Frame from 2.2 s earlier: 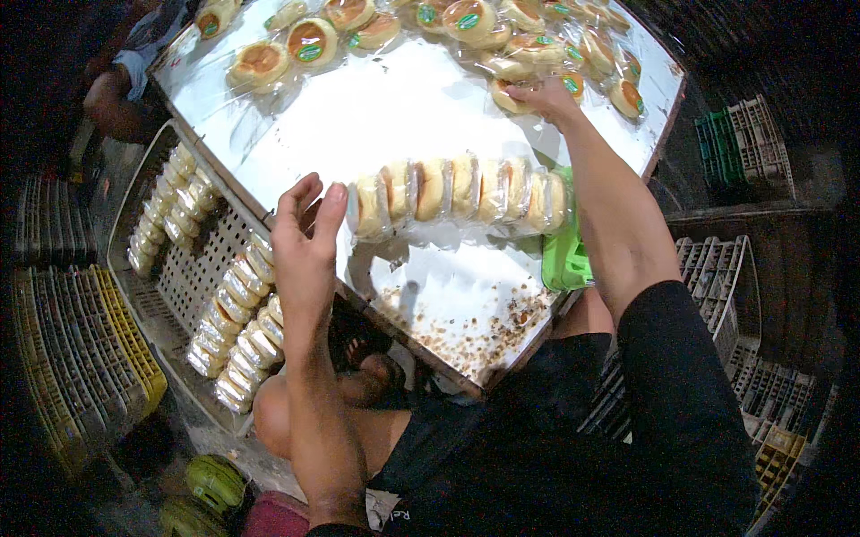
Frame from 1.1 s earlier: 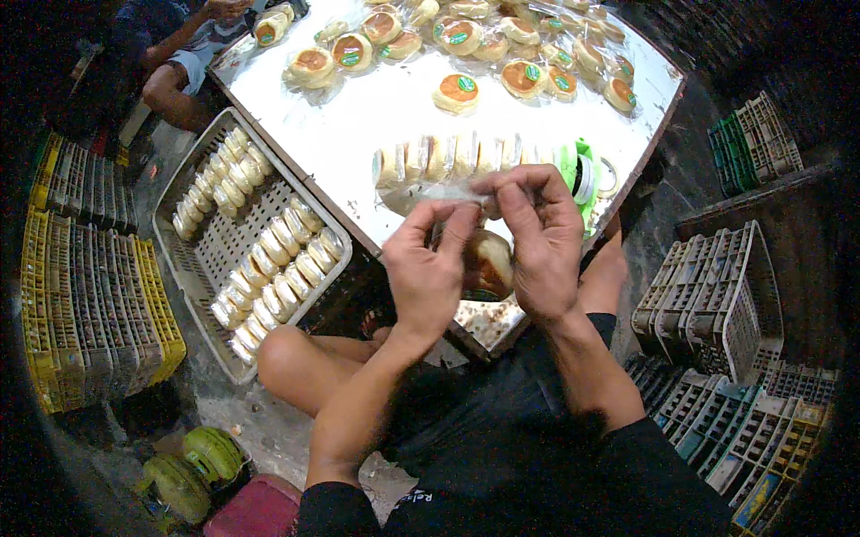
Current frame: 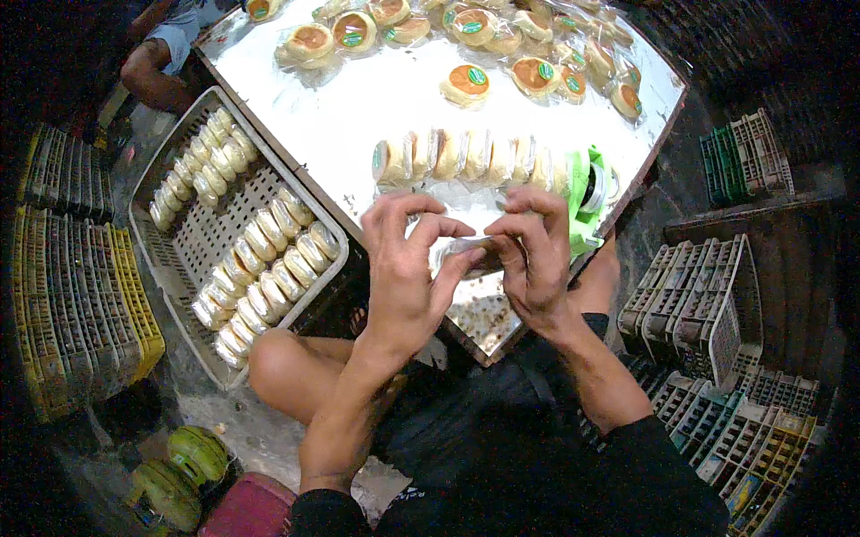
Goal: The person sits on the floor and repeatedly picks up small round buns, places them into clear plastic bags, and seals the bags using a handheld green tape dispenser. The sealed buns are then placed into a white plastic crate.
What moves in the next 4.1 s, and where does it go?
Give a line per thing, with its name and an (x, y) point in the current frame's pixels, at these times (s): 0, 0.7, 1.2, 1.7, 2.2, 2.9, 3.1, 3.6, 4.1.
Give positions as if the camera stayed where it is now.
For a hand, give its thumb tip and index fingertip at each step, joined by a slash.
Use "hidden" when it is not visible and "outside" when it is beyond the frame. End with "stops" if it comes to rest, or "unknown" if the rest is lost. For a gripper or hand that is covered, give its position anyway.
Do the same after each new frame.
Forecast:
bun in clear plastic bag: (468, 255) (469, 223) (472, 242) (579, 276) (544, 329) (399, 192) (339, 150) hidden hidden
row of bagged buns: (427, 156) (427, 156) (427, 156) (427, 156) (427, 156) (427, 156) (427, 156) (430, 151) (205, 191)
left hand: (457, 238)/(448, 221) (434, 194)/(421, 186) (454, 207)/(436, 188) (568, 247)/(554, 225) (545, 296)/(533, 277) (410, 187)/(389, 163) (363, 147)/(333, 137) (411, 187)/(411, 125) (227, 211)/(200, 173)
right hand: (486, 236)/(494, 228) (592, 212)/(592, 220) (552, 237)/(539, 234) (590, 291)/(590, 284) (571, 259)/(565, 257) (517, 222)/(514, 207) (522, 219)/(520, 210) (464, 172)/(449, 116) (247, 179)/(214, 158)

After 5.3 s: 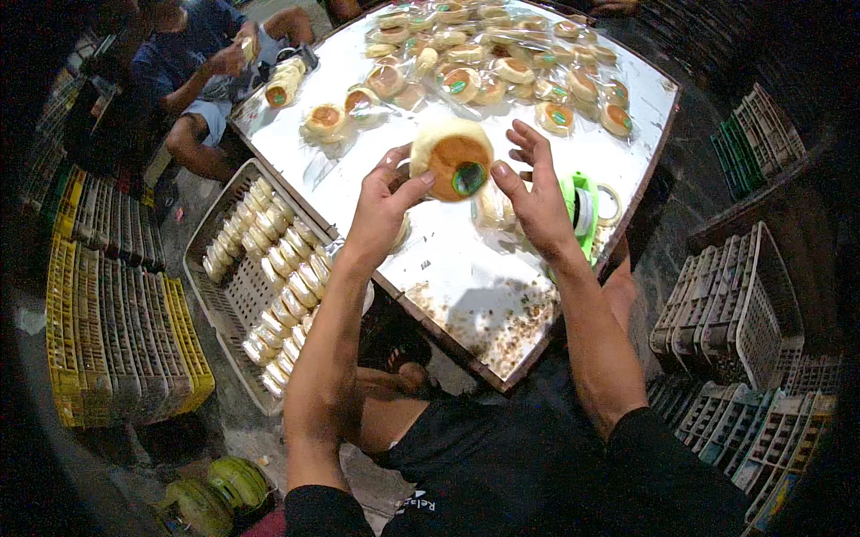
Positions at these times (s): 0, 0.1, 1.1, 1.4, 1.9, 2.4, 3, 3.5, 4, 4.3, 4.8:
bun in clear plastic bag: (451, 160) (477, 173) (472, 261) (470, 271) (469, 305) (472, 264) (474, 267) (465, 277) (483, 283) (475, 268) (437, 212)
left hand: (428, 166)/(424, 146) (425, 157)/(439, 154) (396, 224)/(365, 209) (416, 216)/(427, 216) (439, 248)/(397, 211) (449, 242)/(444, 248) (454, 227)/(438, 226) (455, 248)/(430, 238) (456, 238)/(438, 226) (452, 230)/(433, 221) (461, 218)/(442, 204)
right hand: (495, 162)/(516, 126) (496, 175)/(510, 141) (485, 187)/(477, 187) (453, 236)/(464, 206) (458, 258)/(453, 241) (472, 247)/(478, 246) (586, 232)/(590, 242) (470, 269)/(481, 246) (488, 255)/(486, 245) (474, 253)/(488, 235) (494, 228)/(509, 204)

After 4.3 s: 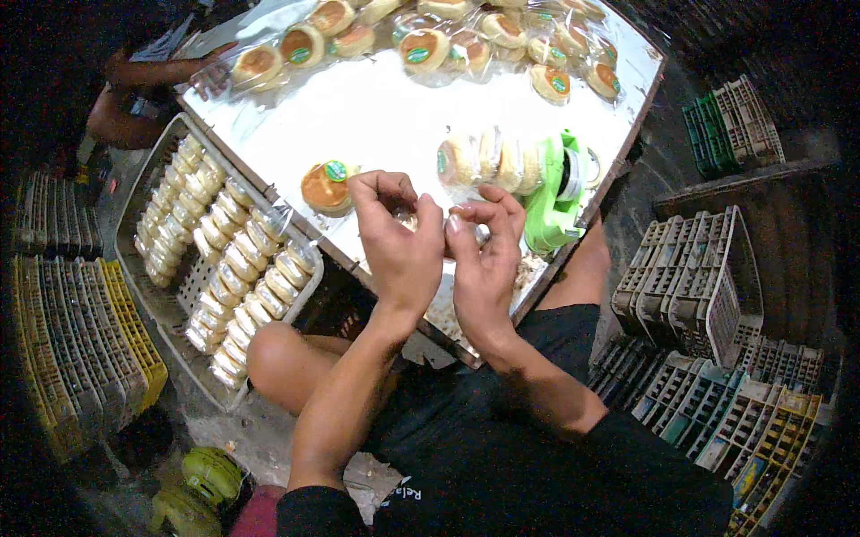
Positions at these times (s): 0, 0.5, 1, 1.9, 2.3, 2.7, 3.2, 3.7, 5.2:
bun in clear plastic bag: (443, 235) (400, 161) (446, 170) (438, 183) (434, 189) stops
bun in clear plastic bag: hidden (406, 128) (406, 128) (331, 205) (465, 272) (476, 307) (435, 296) (442, 281) (438, 245)
left hand: (426, 199)/(403, 188) (431, 178)/(405, 158) (462, 205)/(421, 162) (265, 166)/(296, 158) (415, 191)/(410, 200) (457, 240)/(458, 235) (420, 241)/(378, 188) (429, 250)/(397, 206) (410, 218)/(392, 219)
right hand: (453, 227)/(470, 205) (474, 194)/(492, 164) (482, 179)/(460, 125) (346, 195)/(365, 154) (545, 188)/(532, 183) (524, 239)/(545, 216) (441, 261)/(435, 234) (457, 269)/(451, 244) (468, 247)/(469, 249)

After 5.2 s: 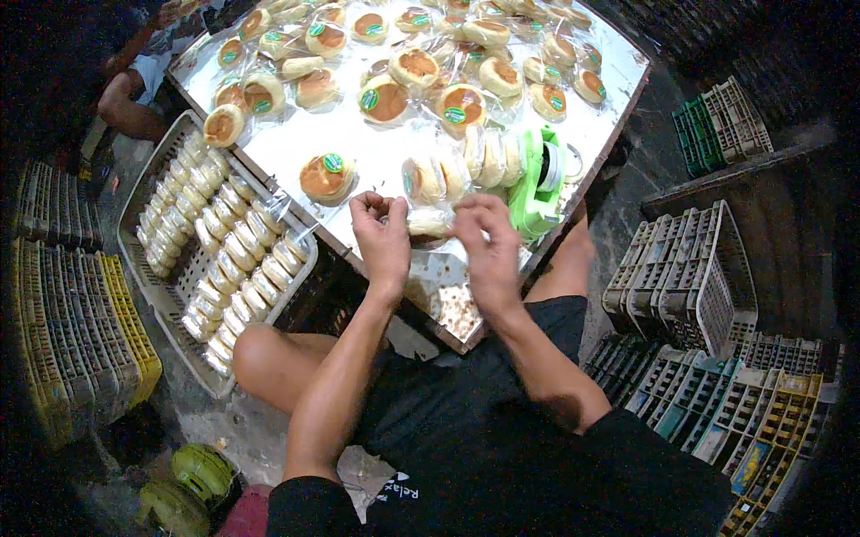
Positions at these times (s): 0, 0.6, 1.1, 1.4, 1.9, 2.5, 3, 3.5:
bun in clear plastic bag: (327, 177) (327, 177) (314, 161) (400, 210) (461, 249) (421, 237) (419, 243) (405, 229)
bun in clear plastic bag: (426, 224) (365, 182) (393, 177) stops
left hand: (399, 199)/(383, 200) (398, 174)/(369, 155) (307, 186)/(314, 178) (341, 181)/(350, 168) (453, 219)/(396, 182) (407, 202)/(399, 173) (407, 202)/(356, 167) (370, 203)/(350, 199)
right hand: (452, 221)/(454, 225) (452, 161)/(455, 148) (303, 154)/(324, 124) (430, 174)/(431, 162) (529, 187)/(521, 182) (438, 206)/(429, 183) (431, 219)/(424, 197) (459, 186)/(474, 166)

